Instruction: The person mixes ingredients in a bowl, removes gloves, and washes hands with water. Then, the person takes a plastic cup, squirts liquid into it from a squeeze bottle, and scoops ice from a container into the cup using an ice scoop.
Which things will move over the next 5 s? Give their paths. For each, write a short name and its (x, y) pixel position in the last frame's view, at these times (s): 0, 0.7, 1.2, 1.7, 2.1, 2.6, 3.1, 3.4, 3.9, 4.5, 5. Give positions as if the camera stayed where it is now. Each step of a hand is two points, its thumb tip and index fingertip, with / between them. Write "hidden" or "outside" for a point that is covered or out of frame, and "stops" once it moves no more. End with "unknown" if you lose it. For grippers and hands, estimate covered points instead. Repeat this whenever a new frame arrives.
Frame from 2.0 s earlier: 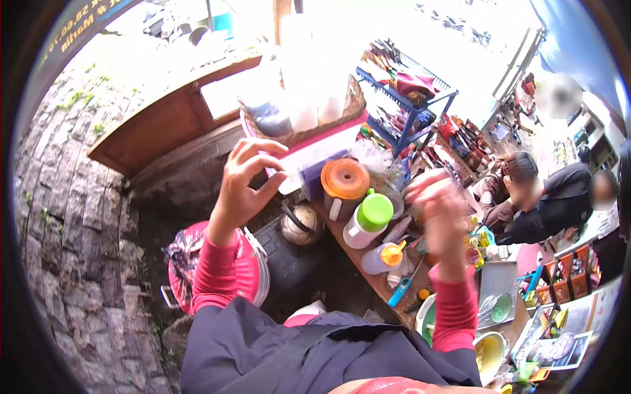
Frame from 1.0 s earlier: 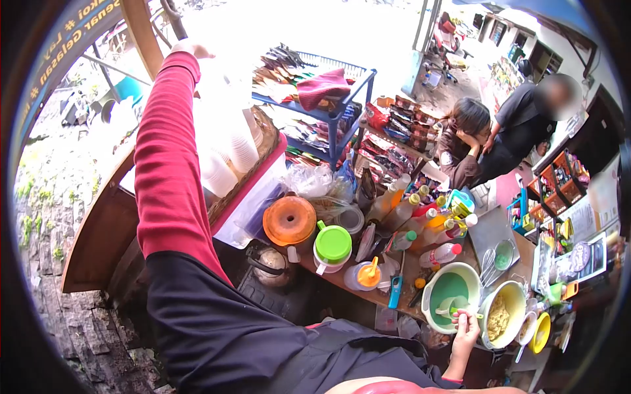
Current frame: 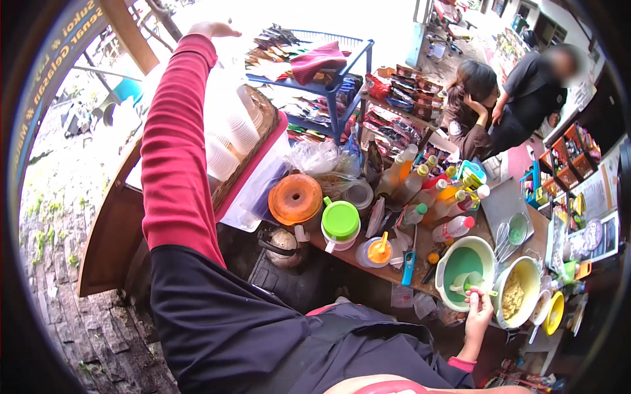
clear plastic cup: hidden (461, 271) (469, 364) (441, 377) (431, 368) (440, 375) (457, 391) outside stops
stack of clear plastic cups: hidden (451, 258) (459, 367) (430, 380) (418, 369) (428, 373) (453, 389) outside stops
left hand: (239, 32)/(224, 22) (435, 253)/(457, 210) (453, 375)/(464, 346) (430, 390)/(435, 363) (423, 381)/(425, 351) (431, 381)/(433, 360) outside/(458, 382) outside/(457, 388) outside outside/(462, 393) outside/(461, 390)
right hand: (474, 292)/(471, 288) (506, 294)/(490, 264) (490, 363)/(491, 341) (461, 380)/(462, 356) (452, 370)/(452, 361) (451, 381)/(451, 375) outside outside outside outside outside

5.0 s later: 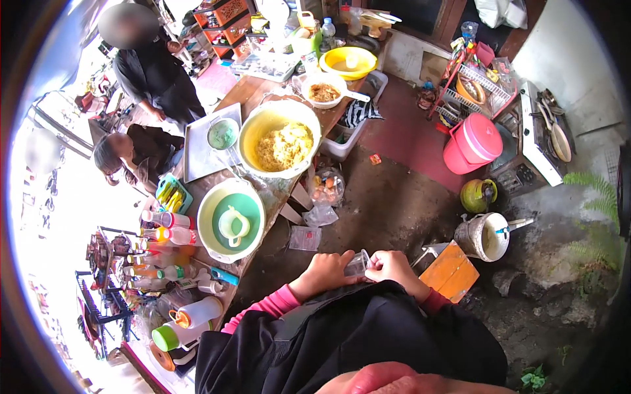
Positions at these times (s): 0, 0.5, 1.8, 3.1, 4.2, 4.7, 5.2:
clear plastic cup: (356, 264) (357, 248) (364, 282) (367, 287) (365, 285) (355, 278) (335, 272)
stack of clear plastic cups: (349, 266) (349, 250) (347, 274) (347, 278) (346, 276) (328, 273) (309, 279)
left hand: (360, 277)/(349, 253) (364, 256)/(351, 232) (362, 291)/(362, 268) (365, 296)/(365, 273) (361, 294)/(361, 274) (354, 286)/(352, 262) (333, 277)/(331, 253)
right hand: (367, 269)/(372, 264) (394, 267)/(392, 273) (384, 300)/(375, 300) (381, 284)/(376, 282) (375, 282)/(375, 283) (360, 279)/(361, 276) (340, 278)/(341, 268)

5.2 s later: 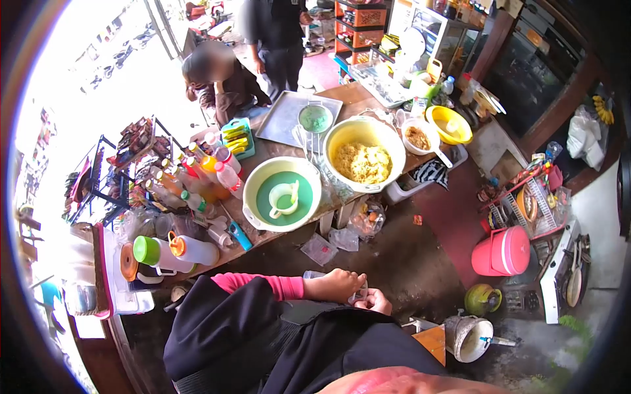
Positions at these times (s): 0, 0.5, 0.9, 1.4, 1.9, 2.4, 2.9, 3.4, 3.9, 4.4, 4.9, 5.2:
clear plastic cup: (356, 292) (360, 289) (364, 289) (370, 289) stops
stack of clear plastic cups: (330, 285) (332, 286) (337, 282) (340, 280) (341, 279) (339, 286) (344, 288) (346, 281) (342, 282) (341, 282) (340, 285) (339, 287)
left hand: (353, 295)/(364, 273) (354, 293)/(361, 272) (364, 297)/(366, 269) (366, 296)/(373, 265) (373, 287)/(370, 274) (368, 292)/(372, 274) (368, 302)/(371, 269) (372, 305)/(377, 272) (377, 291)/(377, 274) (381, 288)/(375, 274) (378, 291)/(378, 273) (373, 290)/(376, 275)
right hand: (356, 299)/(362, 291) (360, 298)/(366, 289) (377, 288)/(369, 284) (381, 281)/(374, 278) (380, 283)/(375, 280) (381, 291)/(377, 287) (378, 290)/(374, 283) (389, 281)/(381, 282) (390, 287)/(383, 289) (389, 289)/(380, 288) (385, 295)/(382, 289) (383, 295)/(384, 290)

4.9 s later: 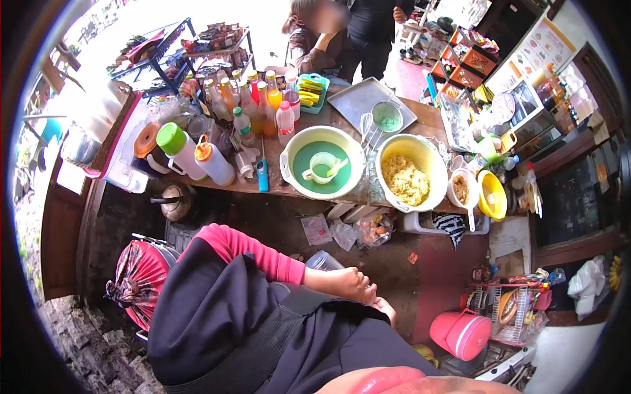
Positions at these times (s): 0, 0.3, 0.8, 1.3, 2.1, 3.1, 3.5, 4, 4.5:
stack of clear plastic cups: (332, 272) (331, 273) (334, 275) (331, 265) (325, 269) (327, 275) (330, 279) (327, 276) (326, 283)
left hand: (361, 296)/(370, 281) (358, 292)/(369, 281) (349, 300)/(364, 265) (348, 296)/(354, 272) (348, 286)/(356, 276) (345, 284)/(353, 274) (345, 294)/(358, 261) (336, 299)/(362, 264) (329, 295)/(356, 265)
right hand: (364, 303)/(365, 296) (362, 302)/(365, 298) (364, 295)/(363, 290) (368, 288)/(360, 286) (356, 298)/(358, 298) (352, 298)/(360, 292) (357, 298)/(365, 291) (353, 295)/(357, 282) (348, 297)/(353, 288)

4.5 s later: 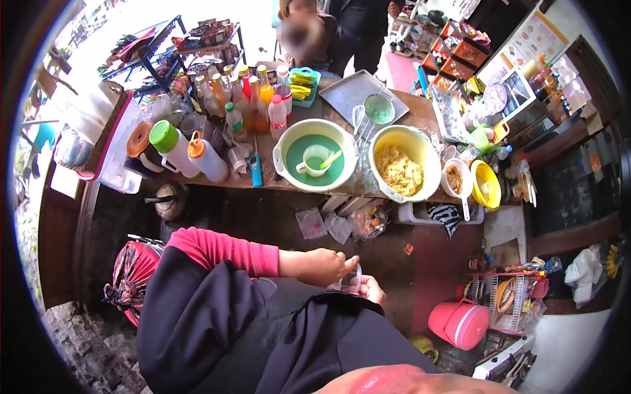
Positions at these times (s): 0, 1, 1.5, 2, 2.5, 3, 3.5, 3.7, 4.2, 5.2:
clear plastic cup: (347, 278) (334, 271) (304, 264) (264, 231) (252, 208) (264, 176) (281, 128) (283, 126) (297, 131) (284, 123)
stack of clear plastic cups: (324, 275) (304, 269) (279, 269) (247, 238) (242, 215) (223, 191) hidden hidden hidden hidden
left hand: (327, 287)/(354, 255) (321, 285)/(331, 241) (305, 284)/(306, 242) (267, 250)/(264, 212) (244, 227)/(246, 198) (222, 203)/(224, 166) (69, 84)/(63, 61) (63, 73)/(65, 61) (70, 58)/(73, 52) (78, 67)/(73, 70)
right hand: (347, 288)/(352, 279) (344, 273)/(340, 267) (315, 266)/(307, 262) (277, 235)/(273, 234) (262, 216)/(262, 212) (299, 166)/(296, 164) (317, 128)/(316, 127) (318, 126)/(318, 123) (326, 132)/(327, 128) (310, 122)/(311, 118)

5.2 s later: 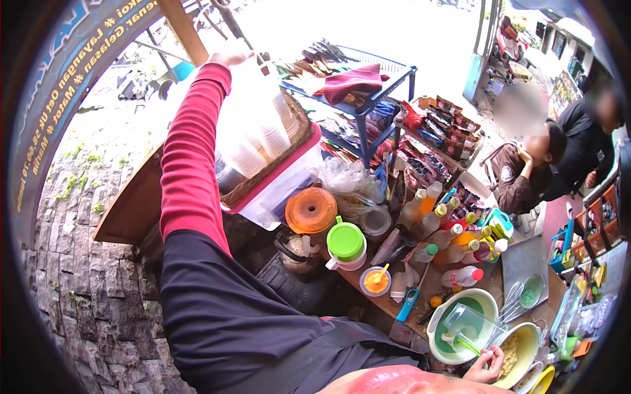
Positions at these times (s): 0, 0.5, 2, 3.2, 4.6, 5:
clear plastic cup: (472, 329) (468, 329) (473, 333) (450, 373) outside outside
left hand: (248, 50)/(238, 48) (293, 78)/(282, 71) (275, 75)/(273, 74) (444, 379)/(464, 341) outside outside
right hand: (490, 352)/(494, 346) (487, 351)/(490, 345) (493, 351)/(496, 345) (478, 374)/(480, 372) outside outside

